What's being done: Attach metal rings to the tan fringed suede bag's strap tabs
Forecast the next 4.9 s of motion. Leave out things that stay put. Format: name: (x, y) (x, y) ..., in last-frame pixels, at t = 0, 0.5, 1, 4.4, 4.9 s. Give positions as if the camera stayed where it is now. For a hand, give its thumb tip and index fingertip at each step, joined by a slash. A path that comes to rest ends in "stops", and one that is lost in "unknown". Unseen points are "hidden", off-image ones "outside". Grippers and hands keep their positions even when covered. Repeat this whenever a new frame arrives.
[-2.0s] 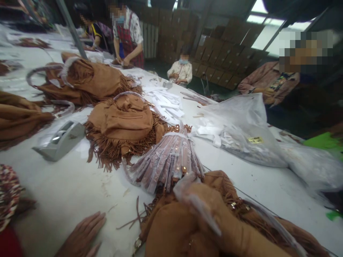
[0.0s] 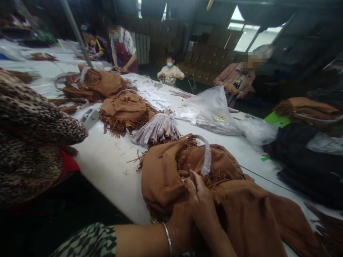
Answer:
tan fringed suede bag with wrapped handle: (166, 171) (165, 165) (162, 165) (111, 78) (127, 109)
plastic-wrapped brown handle strap: (193, 187) (211, 210) (231, 233) hidden hidden
left hand: (204, 212)/(205, 211) (194, 178)/(193, 178) (197, 186)/(200, 184) (146, 93)/(144, 85) (201, 188)/(205, 171)

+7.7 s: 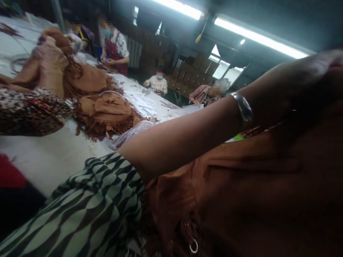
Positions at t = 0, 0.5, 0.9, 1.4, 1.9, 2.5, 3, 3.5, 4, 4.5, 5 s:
tan fringed suede bag with gold ring: (257, 193) (176, 171) (179, 170) (174, 164) (171, 164) (170, 162) (168, 162) (169, 163) (172, 161) (170, 159) (166, 161)
plastic-wrapped brown handle strap: hidden (244, 251) (217, 240) (201, 207) (210, 207) (200, 200) (205, 198) (200, 201) (218, 200) (218, 200) (214, 203)

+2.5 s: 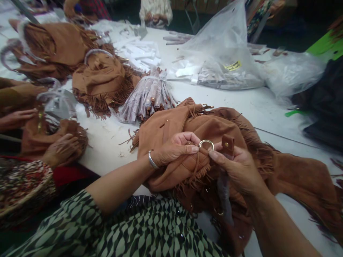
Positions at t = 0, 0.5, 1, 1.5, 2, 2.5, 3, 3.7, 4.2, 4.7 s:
tan fringed suede bag with gold ring: (173, 136) (170, 137) (172, 136) (174, 136) (171, 132) (167, 134) (166, 136) (166, 133) (166, 130) (166, 130)
plastic-wrapped brown handle strap: (224, 191) (234, 191) (224, 191) (263, 195) (263, 204) (252, 201) (219, 192) (232, 179) (225, 183) (220, 181)
left hand: (203, 148)/(200, 145) (206, 169)/(212, 161) (207, 161)/(201, 153) (209, 173)/(214, 166) (203, 147)/(208, 154) (193, 137)/(197, 151) (197, 141)/(203, 155) (197, 152)/(200, 156) (200, 136)/(206, 148) (200, 154)/(203, 127)
right hand: (210, 150)/(212, 151) (210, 153)/(215, 156) (209, 149)/(207, 151) (215, 155)/(218, 158) (208, 142)/(210, 151) (213, 143)/(217, 152) (198, 147)/(202, 148) (199, 142)/(200, 142) (194, 142)/(198, 144) (196, 137)/(204, 138)

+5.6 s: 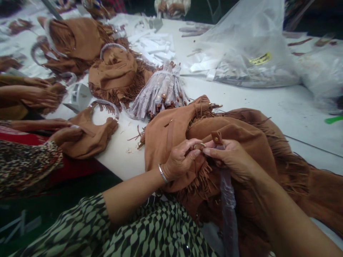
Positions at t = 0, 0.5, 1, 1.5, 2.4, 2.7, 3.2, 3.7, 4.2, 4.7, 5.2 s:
plastic-wrapped brown handle strap: (228, 200) (228, 198) (262, 203) (245, 194) (238, 194) (239, 195) (236, 189) (242, 208) (242, 218) (244, 219) (246, 217)
left hand: (199, 152)/(202, 143) (199, 151)/(200, 139) (209, 154)/(214, 148) (211, 140)/(220, 152) (211, 151)/(213, 160) (213, 156)/(216, 162) (210, 147)/(210, 159) (217, 156)/(208, 161) (216, 167)/(213, 164) (217, 174)/(212, 168) (216, 170)/(213, 166)
right hand: (203, 150)/(204, 150) (200, 146)/(205, 151) (208, 143)/(225, 151) (207, 141)/(213, 147) (210, 146)/(210, 150) (211, 147)/(214, 152) (207, 144)/(211, 150) (223, 161)/(221, 159) (222, 173)/(218, 165) (224, 177)/(220, 167) (227, 180)/(224, 167)

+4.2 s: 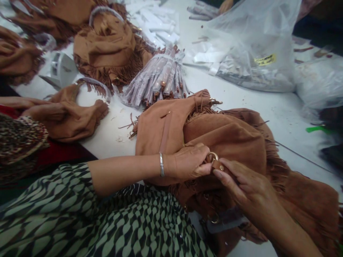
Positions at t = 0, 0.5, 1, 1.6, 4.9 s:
plastic-wrapped brown handle strap: (233, 216) (234, 217) (237, 215) (239, 225) (265, 215)
left hand: (212, 165)/(208, 161) (212, 172)/(207, 165) (212, 168)/(209, 164) (213, 155)/(208, 161) (211, 172)/(203, 171)
right hand: (218, 172)/(215, 163) (219, 176)/(215, 165) (223, 179)/(220, 165) (228, 181)/(226, 185) (216, 163)/(217, 173)

